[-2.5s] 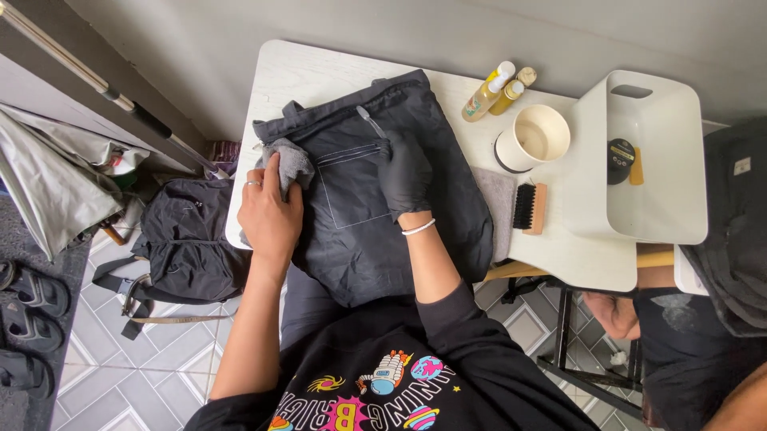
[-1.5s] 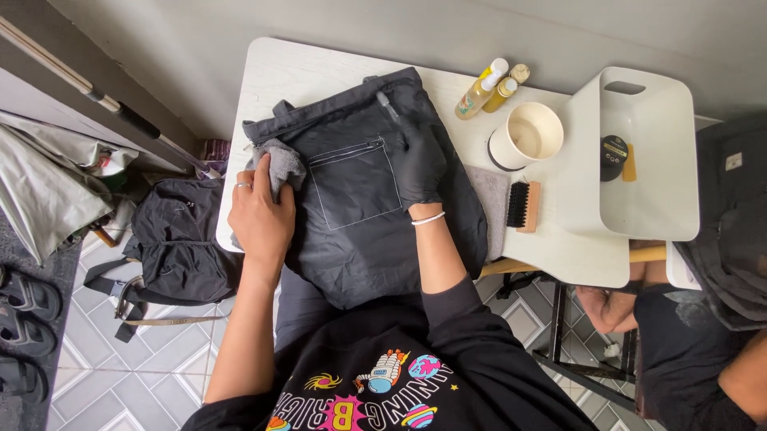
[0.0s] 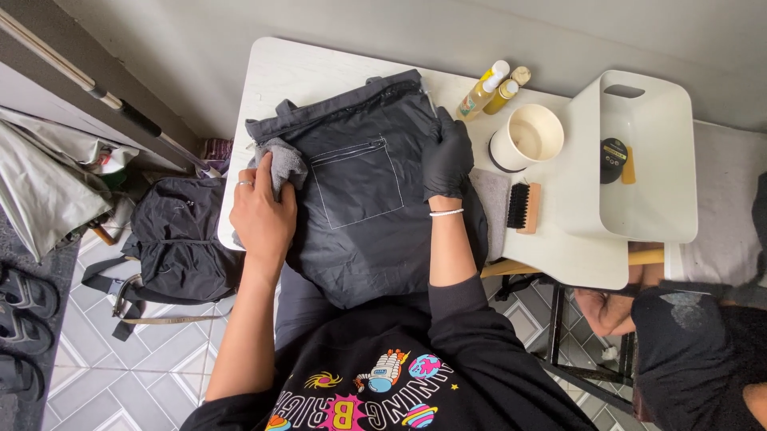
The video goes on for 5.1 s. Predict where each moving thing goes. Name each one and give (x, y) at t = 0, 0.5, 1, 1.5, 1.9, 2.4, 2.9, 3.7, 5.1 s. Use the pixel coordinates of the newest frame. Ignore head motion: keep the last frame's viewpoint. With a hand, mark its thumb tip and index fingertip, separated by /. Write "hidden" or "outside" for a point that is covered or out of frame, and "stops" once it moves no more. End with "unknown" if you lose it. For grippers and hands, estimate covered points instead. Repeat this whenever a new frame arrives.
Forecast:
toothbrush: (436, 113) (400, 125) (391, 133) (372, 133) (362, 133) (359, 145) (357, 149) (374, 146) (421, 130)
right hand: (438, 125)/(439, 109) (405, 133)/(405, 128) (388, 147)/(383, 130) (368, 141)/(361, 124) (369, 147)/(365, 134) (366, 160)/(361, 147) (363, 161)/(359, 151) (380, 153)/(374, 147) (426, 132)/(427, 138)

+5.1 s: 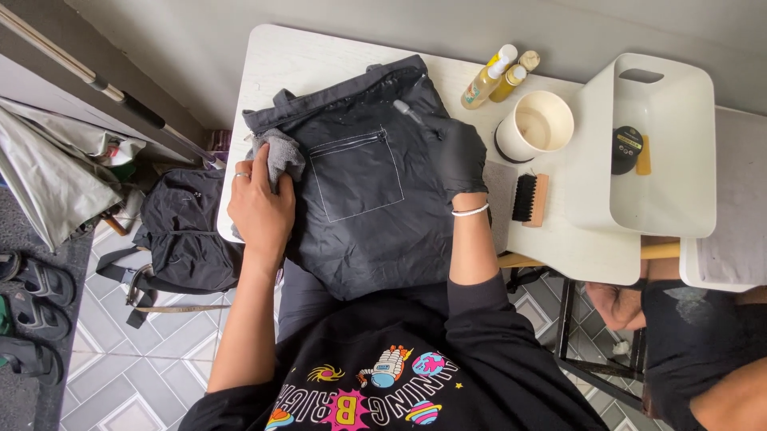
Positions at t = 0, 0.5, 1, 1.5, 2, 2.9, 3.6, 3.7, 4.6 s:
black tote bag: (362, 182) (365, 184) (363, 182) (363, 183) (363, 184) (377, 177) stops
grey cleaning cloth: (280, 154) (283, 156) (281, 155) (281, 155) (281, 155) (396, 103) (323, 112) (308, 117) (377, 118)
toothbrush: (419, 121) (392, 136) (430, 121) (434, 126) (438, 105) (457, 102) (444, 106) (443, 106) (453, 106)
left hand: (282, 176)/(267, 147) (285, 177)/(270, 149) (283, 177)/(267, 149) (284, 177)/(267, 149) (283, 177)/(267, 148) (409, 95)/(417, 81) (318, 123)/(319, 116) (301, 132)/(300, 127) (415, 122)/(423, 109)
right hand: (425, 123)/(426, 130) (393, 139)/(394, 134) (437, 125)/(438, 122) (439, 130)/(438, 127) (434, 112)/(438, 107) (458, 129)/(461, 110) (446, 131)/(450, 111) (445, 132)/(448, 112) (452, 128)/(457, 108)

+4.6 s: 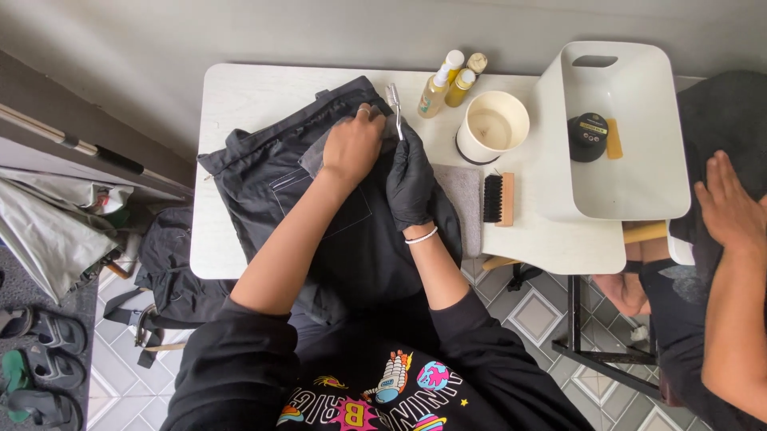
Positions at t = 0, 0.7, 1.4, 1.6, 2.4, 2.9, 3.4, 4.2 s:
grey cleaning cloth: (333, 139) (296, 145) (280, 172) (268, 174) (255, 179) stops
toothbrush: (398, 120) (393, 120) (368, 135) (350, 143) (332, 163) (355, 152) (341, 171) (359, 161)
left hand: (371, 138)/(377, 125) (293, 149)/(294, 143) (281, 181)/(273, 169) (261, 175)/(259, 164) (244, 180)/(242, 174) stops
right hand: (400, 141)/(402, 122) (399, 142)/(398, 123) (377, 150)/(377, 139) (360, 157)/(360, 145) (340, 171)/(334, 161) (362, 162)/(354, 145) (342, 179)/(337, 166) (365, 174)/(360, 159)

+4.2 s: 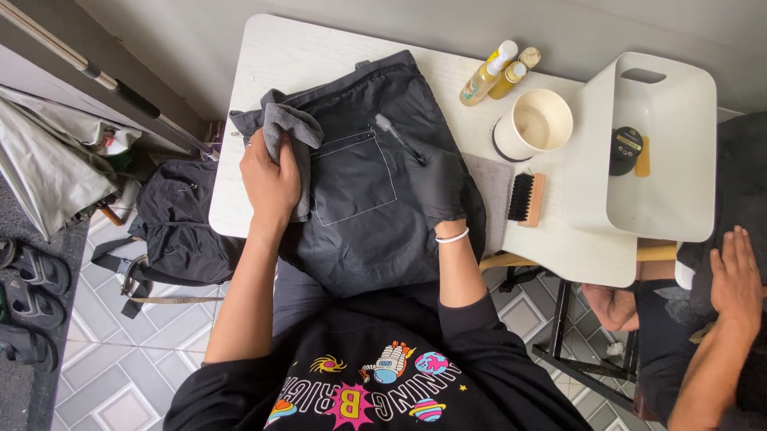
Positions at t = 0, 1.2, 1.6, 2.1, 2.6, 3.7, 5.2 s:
black tote bag: (360, 176) (361, 175) (360, 175) (363, 171) (362, 174) (366, 171) (384, 149)
grey cleaning cloth: (290, 135) (332, 125) (270, 149) (329, 122) (241, 170) (376, 179) hidden
toothbrush: (399, 138) (416, 115) (417, 113) (418, 115) (420, 111) (512, 258) (466, 227)
left hand: (282, 138)/(281, 132) (354, 128)/(368, 116) (277, 148)/(277, 139) (336, 131)/(339, 108) (247, 194)/(243, 166) (398, 187)/(362, 177) unknown
right hand: (403, 152)/(401, 136) (417, 128)/(419, 117) (420, 128)/(423, 116) (420, 128)/(422, 117) (424, 130)/(426, 119) (477, 264)/(489, 277) (405, 249)/(424, 251)

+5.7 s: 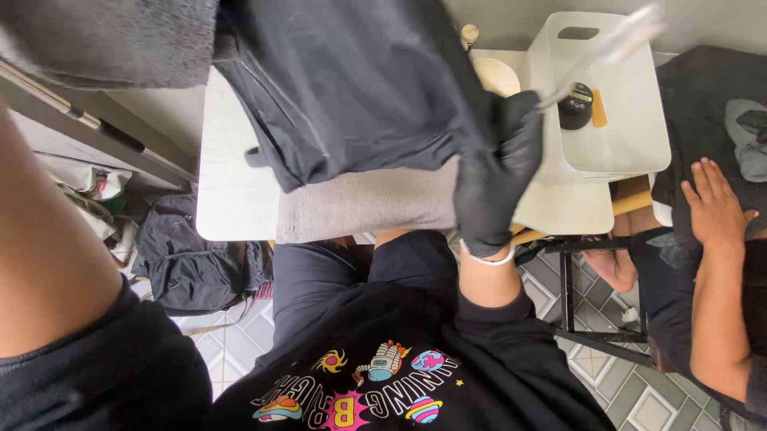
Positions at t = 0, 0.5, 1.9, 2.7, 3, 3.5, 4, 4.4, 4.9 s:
black tote bag: (348, 78) (391, 138) (361, 186) stops
grey cleaning cloth: hidden hidden (292, 151) (255, 164) (225, 163) (231, 163) stops
toothbrush: (581, 74) hidden (409, 89) (432, 100) (501, 85) (502, 88) (502, 88) (458, 108) (428, 125)
right hand: (458, 125)/(498, 108) (599, 50)/(620, 13) (409, 110)/(412, 91) (442, 125)/(444, 102) (517, 104)/(508, 92) (521, 100)/(509, 104) (515, 97)/(512, 95) (474, 123)/(470, 117) (442, 135)/(441, 132)

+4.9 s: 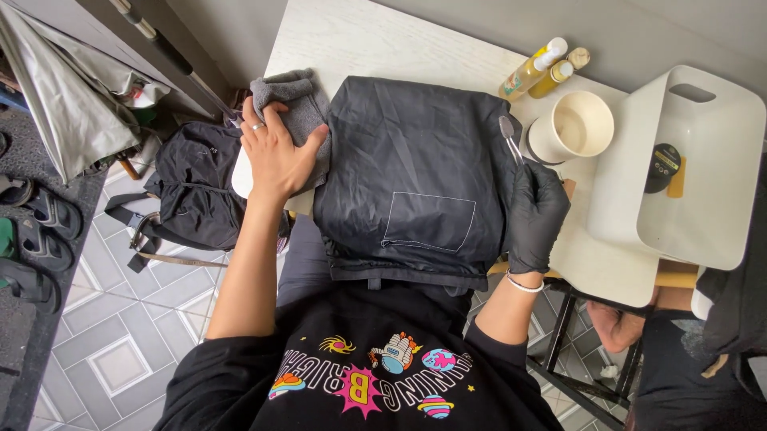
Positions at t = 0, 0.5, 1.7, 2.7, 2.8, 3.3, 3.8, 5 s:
toothbrush: (514, 147) (500, 150) (464, 147) (437, 169) (457, 160) (436, 165) (444, 142) (406, 133)
right hand: (527, 164)/(525, 158) (511, 164)/(516, 157) (474, 164)/(473, 158) (457, 183)/(453, 169) (461, 184)/(457, 169) (448, 178)/(447, 165) (443, 161)/(443, 151) (418, 141)/(416, 132)

